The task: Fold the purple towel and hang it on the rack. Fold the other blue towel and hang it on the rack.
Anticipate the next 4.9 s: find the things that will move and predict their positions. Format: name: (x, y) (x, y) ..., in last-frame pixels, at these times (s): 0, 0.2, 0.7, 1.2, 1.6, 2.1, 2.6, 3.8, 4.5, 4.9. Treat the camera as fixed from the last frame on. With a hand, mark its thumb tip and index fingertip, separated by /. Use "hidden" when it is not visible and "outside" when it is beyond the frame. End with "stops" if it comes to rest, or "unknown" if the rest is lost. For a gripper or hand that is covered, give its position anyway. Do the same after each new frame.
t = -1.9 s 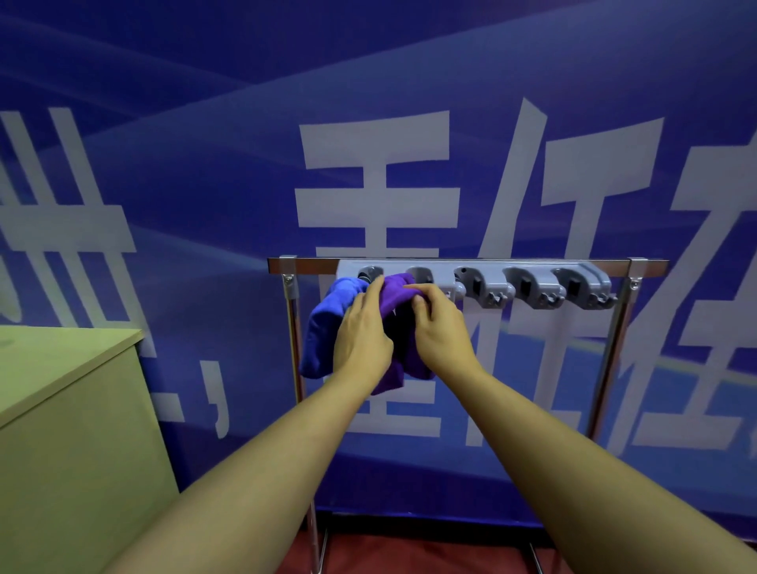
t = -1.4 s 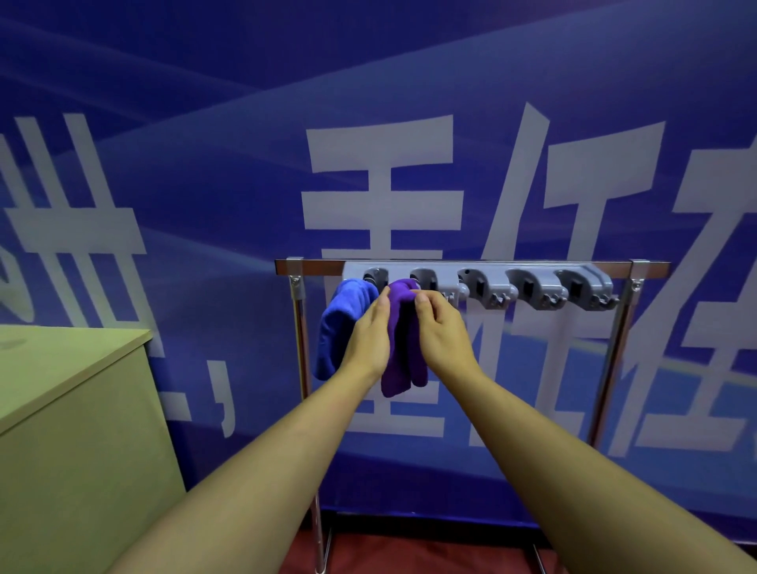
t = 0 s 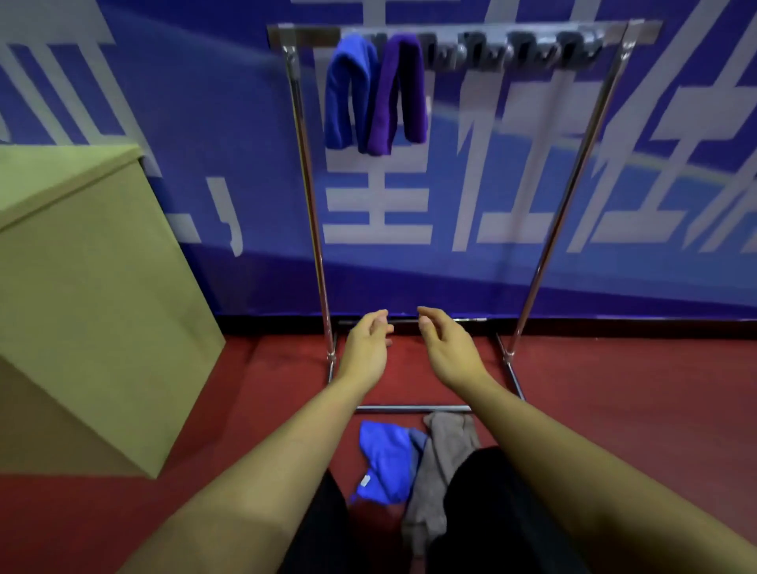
bright blue towel: (386, 462) (386, 462) (386, 462) (386, 462) (384, 457) (390, 456) (392, 442) (416, 379) (402, 373) (402, 376)
left hand: (381, 318)/(389, 313) (385, 353)/(391, 349) (397, 382)/(401, 380) (395, 462)/(395, 463) (383, 464)/(366, 460) (390, 457)/(384, 464) (374, 426)/(371, 433) (399, 351)/(396, 343) (407, 330)/(411, 327) (400, 316)/(404, 316)
right hand: (423, 319)/(418, 311) (427, 349)/(423, 344) (425, 384)/(423, 386) (405, 446)/(401, 451) (403, 458)/(402, 467) (407, 466)/(404, 463) (416, 438)/(414, 433) (424, 336)/(422, 332) (425, 313)/(420, 311) (415, 312)/(423, 316)

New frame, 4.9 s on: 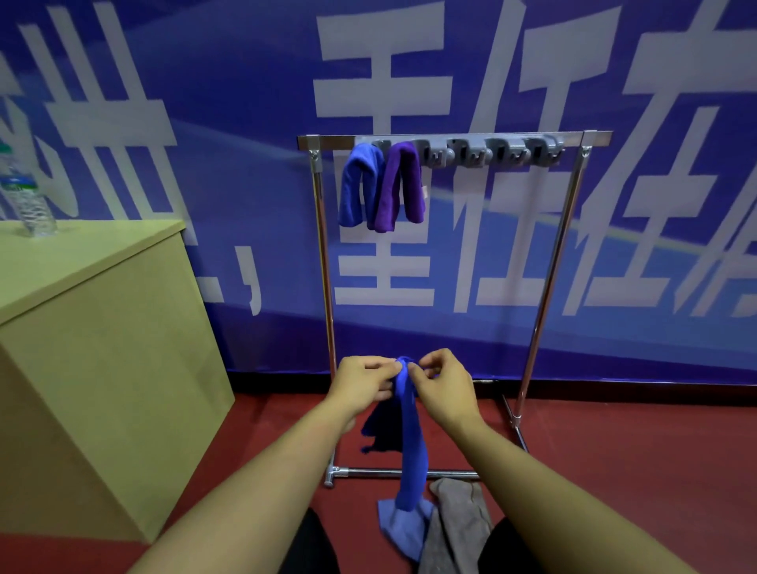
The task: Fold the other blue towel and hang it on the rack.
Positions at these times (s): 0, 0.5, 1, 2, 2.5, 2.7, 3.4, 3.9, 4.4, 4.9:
bright blue towel: (402, 424) (399, 423) (398, 409) (395, 425) (400, 394) (401, 389) (401, 368) (403, 362) (400, 393) (419, 411)
left hand: (400, 367)/(404, 368) (386, 368)/(394, 372) (342, 378)/(357, 357) (300, 373)/(312, 377) (323, 369)/(322, 362) (319, 364)/(319, 364) (315, 342)/(309, 332) (314, 335)/(311, 338) (320, 333)/(313, 338) (338, 370)/(338, 362)
right hand: (413, 363)/(420, 368) (421, 376)/(420, 393) (462, 380)/(436, 366) (471, 377)/(472, 382) (472, 363)/(479, 359) (475, 362)/(479, 356) (488, 339)/(491, 329) (489, 328)/(490, 329) (504, 356)/(478, 358) (480, 349)/(488, 358)

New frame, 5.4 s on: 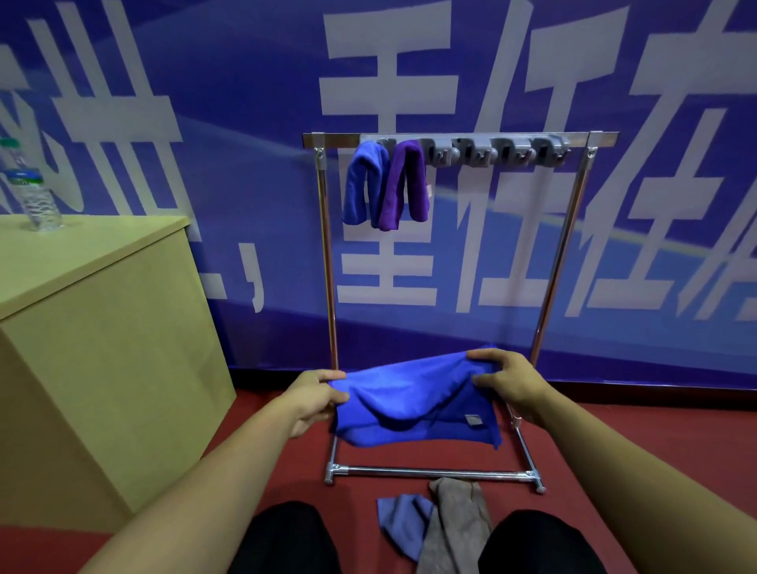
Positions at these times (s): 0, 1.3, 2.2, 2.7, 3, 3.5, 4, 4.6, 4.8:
bright blue towel: (415, 400) (405, 382) (410, 392) (363, 394) (407, 400) (425, 376) (407, 382) (387, 378) (388, 369)
left hand: (345, 401)/(349, 379) (324, 371)/(321, 373) (339, 364)/(351, 344) (369, 354)/(405, 318) (390, 362)/(417, 324) (404, 337)/(398, 341) (401, 360)/(398, 321) (377, 346)/(381, 309) (382, 338)/(361, 324)
right hand: (478, 383)/(467, 360) (483, 372)/(481, 377) (477, 404)/(473, 399) (432, 387)/(430, 377) (426, 355)/(397, 393) (434, 371)/(426, 344) (413, 377)/(413, 339) (409, 352)/(394, 347) (413, 337)/(392, 336)

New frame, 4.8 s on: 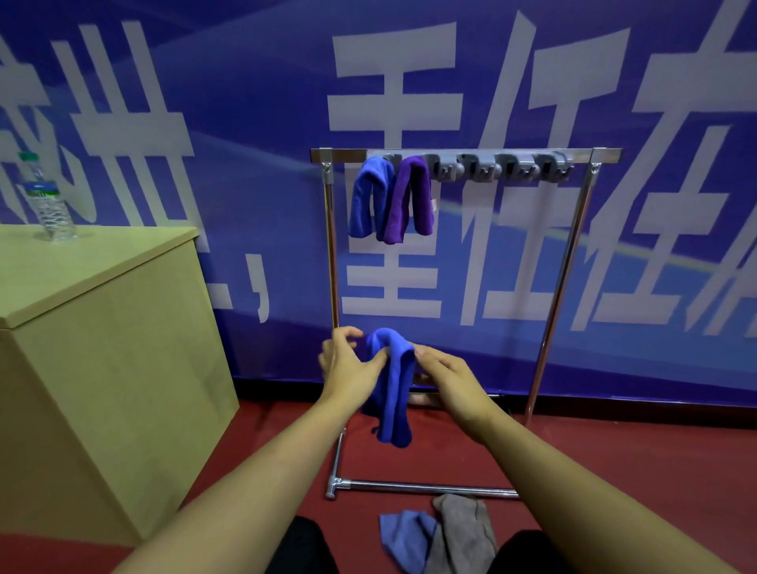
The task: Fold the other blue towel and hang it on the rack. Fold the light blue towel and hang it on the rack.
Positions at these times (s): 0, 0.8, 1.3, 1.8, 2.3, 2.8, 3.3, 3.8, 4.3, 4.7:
bright blue towel: (392, 382) (430, 295) (457, 199) (449, 208) (446, 214) stops
left hand: (386, 351)/(366, 336) (434, 257)/(450, 252) (436, 166)/(452, 147) (428, 184)/(440, 156) (433, 195)/(447, 162) (446, 170)/(439, 166) (432, 166)/(437, 178) (408, 268)/(416, 268) (421, 429)/(430, 410) (424, 434)/(433, 423)
right hand: (417, 350)/(397, 349) (445, 257)/(432, 244) (485, 160)/(476, 148) (470, 170)/(459, 164) (463, 172)/(444, 168) (466, 169)/(453, 167) (475, 165)/(466, 164) (464, 275)/(451, 266) (465, 444)/(454, 420) (472, 444)/(463, 425)

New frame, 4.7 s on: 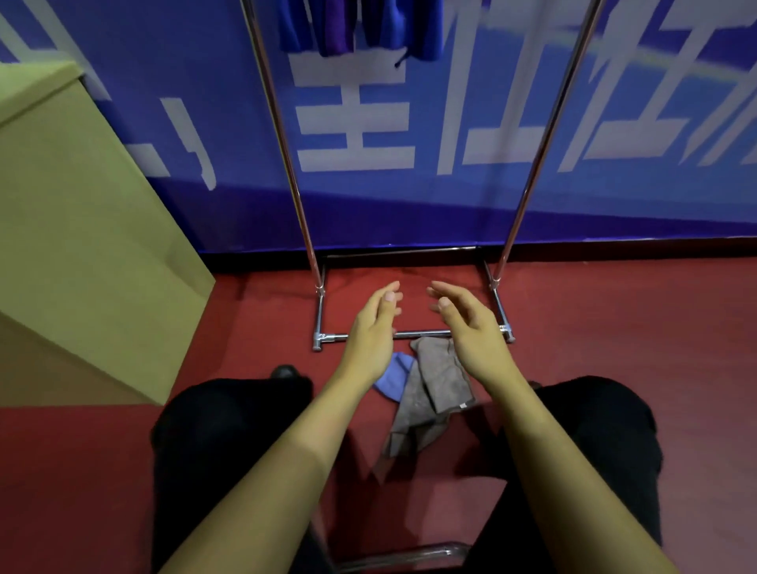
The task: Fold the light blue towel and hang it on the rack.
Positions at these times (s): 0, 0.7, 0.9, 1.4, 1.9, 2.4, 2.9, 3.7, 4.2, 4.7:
light blue towel: (396, 375) (396, 375) (396, 375) (390, 362) (389, 336) (381, 310) (383, 332) (379, 316) (390, 334) (387, 321)
left hand: (389, 294)/(400, 283) (383, 358)/(383, 357) (380, 371)/(380, 380) (380, 369)/(392, 375) (389, 333)/(400, 346) (390, 304)/(387, 287) (388, 310)/(381, 273) (349, 291)/(342, 264) (334, 310)/(363, 303) (369, 312)/(379, 294)
right hand: (439, 299)/(430, 282) (403, 352)/(403, 350) (396, 366)/(398, 364) (390, 369)/(394, 369) (395, 342)/(395, 336) (391, 295)/(386, 281) (398, 300)/(392, 293) (393, 314)/(402, 299) (419, 314)/(407, 305) (418, 324)/(424, 286)

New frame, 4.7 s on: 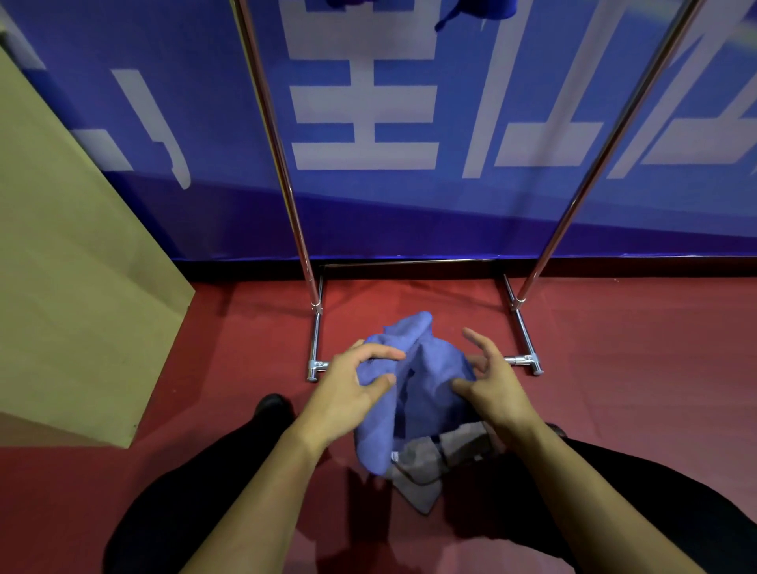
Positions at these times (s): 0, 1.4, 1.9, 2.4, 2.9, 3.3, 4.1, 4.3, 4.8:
light blue towel: (412, 385) (401, 376) (406, 377) (405, 376) (403, 370) (409, 372) (408, 398) (407, 385) (410, 372)
left hand: (389, 378)/(404, 355) (364, 360)/(356, 309) (357, 362)/(366, 343) (335, 357)/(331, 333) (329, 352)/(320, 330) (330, 356)/(326, 350) (329, 338)/(320, 355) (324, 344)/(303, 332) (342, 380)/(342, 357)
right hand: (452, 386)/(458, 333) (439, 368)/(444, 334) (449, 366)/(450, 335) (464, 363)/(464, 335) (476, 357)/(479, 337) (485, 355)/(481, 357) (487, 340)/(508, 349) (488, 345)/(514, 342) (474, 381)/(476, 340)

